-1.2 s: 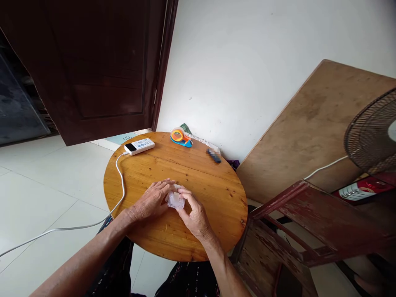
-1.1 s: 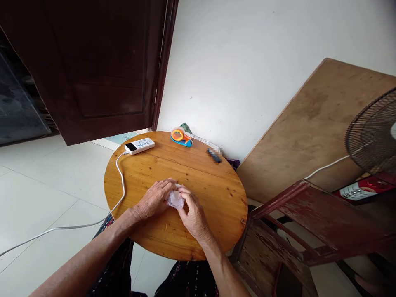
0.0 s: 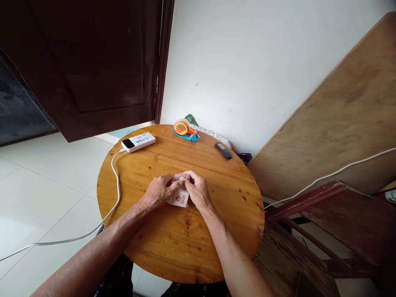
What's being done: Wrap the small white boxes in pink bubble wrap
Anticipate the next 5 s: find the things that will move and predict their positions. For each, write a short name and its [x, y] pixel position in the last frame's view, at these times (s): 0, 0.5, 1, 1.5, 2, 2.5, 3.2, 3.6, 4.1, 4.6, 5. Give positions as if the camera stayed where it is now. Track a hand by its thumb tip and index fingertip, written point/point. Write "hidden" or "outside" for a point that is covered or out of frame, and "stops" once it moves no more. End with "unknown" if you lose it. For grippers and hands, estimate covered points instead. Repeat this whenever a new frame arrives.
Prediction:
pink bubble wrap sheet: [179, 194] [180, 191] [181, 189] [179, 188] [178, 185] [177, 187] [179, 187] [180, 187] [179, 186] stops
small white box with red label: [179, 198] [181, 195] [181, 193] [180, 190] [179, 188] [178, 189] [180, 188] [181, 187] [180, 185] stops
left hand: [181, 180]/[175, 187] [179, 193]/[176, 180] [180, 192]/[178, 171] [180, 185]/[177, 170] [178, 186]/[177, 177] [178, 188]/[177, 179] [178, 188]/[178, 181] [175, 189]/[178, 182] [167, 185]/[176, 177] [168, 184]/[174, 175] [174, 187]/[174, 170]
right hand: [181, 177]/[180, 178] [182, 173]/[182, 181] [184, 173]/[183, 178] [183, 176]/[183, 181] [184, 175]/[185, 182] [184, 181]/[179, 181] [189, 183]/[183, 177] [193, 181]/[188, 175] [190, 180]/[184, 177] [188, 184]/[186, 175] [184, 186]/[182, 178]

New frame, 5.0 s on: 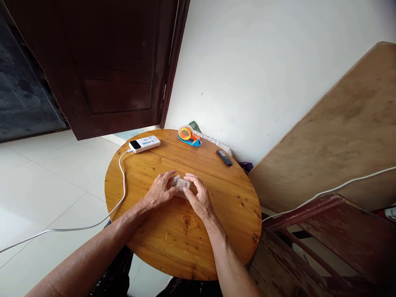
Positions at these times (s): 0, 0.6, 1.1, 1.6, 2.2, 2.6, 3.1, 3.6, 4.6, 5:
pink bubble wrap sheet: [181, 186] [183, 190] [183, 190] [186, 192] [184, 198] [182, 199] [184, 204] [185, 195] [183, 194] [181, 188]
small white box with red label: [181, 185] [183, 192] hidden hidden hidden hidden hidden [179, 207] [177, 202] [180, 203]
left hand: [175, 188]/[176, 172] [175, 197]/[182, 173] [181, 200]/[182, 173] [181, 203]/[184, 172] [180, 199]/[188, 189] [178, 192]/[186, 179] [178, 195]/[189, 181] [174, 181]/[178, 174] [177, 184]/[174, 185] [166, 168]/[162, 172]
right hand: [185, 187]/[184, 179] [193, 181]/[190, 182] [199, 179]/[198, 174] [192, 180]/[191, 183] [202, 177]/[200, 181] [201, 177]/[201, 184] [192, 180]/[192, 188] [204, 177]/[204, 187] [194, 181]/[191, 178] [204, 176]/[203, 178]

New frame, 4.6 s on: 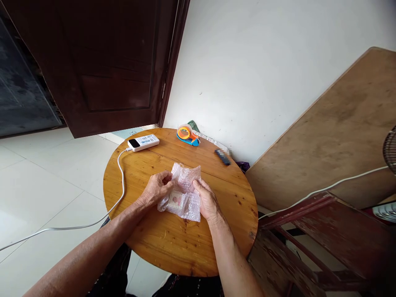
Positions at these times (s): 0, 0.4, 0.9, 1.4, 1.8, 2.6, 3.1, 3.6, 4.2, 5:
pink bubble wrap sheet: [182, 192] [180, 187] [179, 186] [180, 181] [181, 180] [173, 192] [173, 193] [170, 193] [172, 192] [178, 195]
small white box with red label: [176, 200] [179, 201] [178, 196] [177, 190] [177, 190] [177, 190] [177, 190] [184, 186] [223, 193] [223, 193]
left hand: [177, 183]/[173, 184] [166, 166]/[162, 170] [162, 175]/[162, 161] [166, 170]/[165, 164] [179, 197]/[174, 193] [177, 214]/[183, 216] [190, 221]/[194, 205] [197, 222]/[195, 211] [198, 220]/[195, 208] [174, 207]/[175, 189]
right hand: [193, 180]/[190, 177] [203, 175]/[202, 177] [201, 183]/[204, 173] [202, 182]/[201, 176] [201, 183]/[199, 177] [201, 185]/[198, 180] [205, 180]/[202, 177] [184, 191]/[183, 179] [200, 191]/[193, 185] [190, 185]/[190, 179]

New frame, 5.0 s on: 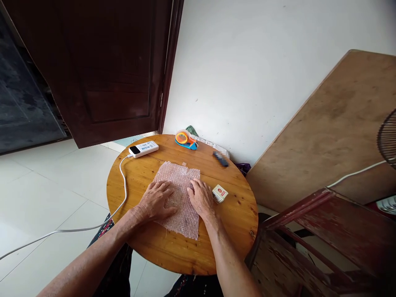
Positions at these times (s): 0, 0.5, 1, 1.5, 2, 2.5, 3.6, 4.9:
pink bubble wrap sheet: [178, 198] [175, 197] [172, 197] [171, 197] [177, 197] [176, 195] [175, 198] [180, 184]
small white box with red label: [220, 194] [220, 194] [216, 192] [188, 189] [186, 188] [177, 195] [176, 194] hidden
left hand: [174, 210]/[174, 193] [184, 217]/[186, 196] [192, 224]/[190, 198] [190, 224]/[191, 196] [178, 208]/[181, 191] [164, 210]/[170, 187] [152, 217]/[158, 220] [171, 190]/[171, 191]
right hand: [190, 188]/[189, 182] [191, 187]/[189, 184] [208, 192]/[213, 179] [191, 193]/[189, 182] [185, 190]/[185, 186] [180, 202]/[178, 187] [179, 202]/[177, 187] [186, 197]/[186, 186]

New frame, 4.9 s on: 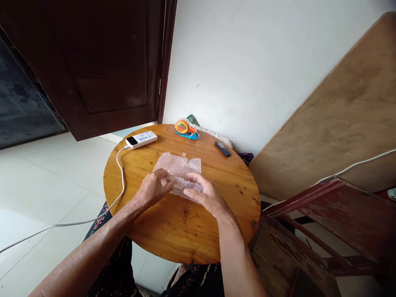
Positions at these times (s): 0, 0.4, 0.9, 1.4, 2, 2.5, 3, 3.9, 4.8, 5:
pink bubble wrap sheet: [179, 175] [179, 174] [182, 179] [182, 180] [182, 180] [182, 180] [182, 180] [179, 175] [171, 173] [175, 173]
left hand: [170, 181]/[170, 182] [173, 179]/[171, 181] [172, 184]/[169, 185] [172, 184]/[173, 180] [173, 183]/[174, 180] [172, 182]/[174, 181] [179, 184]/[176, 183] [173, 181]/[174, 178] [156, 183]/[158, 182] [169, 180]/[170, 179]
right hand: [186, 188]/[185, 176] [184, 182]/[186, 185] [184, 186]/[186, 189] [184, 185]/[186, 188] [184, 186]/[187, 188] [185, 186]/[188, 188] [186, 186]/[188, 189] [180, 193]/[173, 193] [173, 192]/[172, 194] [173, 192]/[170, 186]

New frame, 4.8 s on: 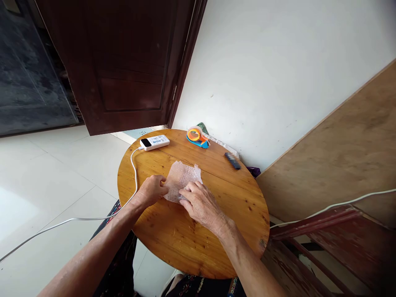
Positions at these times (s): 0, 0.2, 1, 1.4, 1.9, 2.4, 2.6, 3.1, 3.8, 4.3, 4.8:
pink bubble wrap sheet: [183, 180] [187, 181] [195, 188] [199, 191] [198, 192] [197, 191] [200, 191] [199, 190] [196, 189] [194, 186] [192, 181]
left hand: [168, 188]/[169, 187] [181, 187]/[182, 186] [188, 196]/[189, 202] [190, 195]/[194, 194] [189, 197]/[189, 199] [188, 197]/[191, 195] [190, 197]/[191, 195] [189, 198]/[189, 195] [192, 197]/[190, 195] [192, 199]/[192, 188] [186, 193]/[186, 189]
right hand: [183, 199]/[183, 201] [183, 199]/[181, 193] [202, 199]/[193, 190] [207, 197]/[202, 194] [205, 200]/[205, 200] [198, 189]/[195, 194] [204, 183]/[202, 192] [200, 199]/[204, 192] [198, 192]/[204, 181] [197, 193]/[199, 177] [192, 203]/[188, 176]

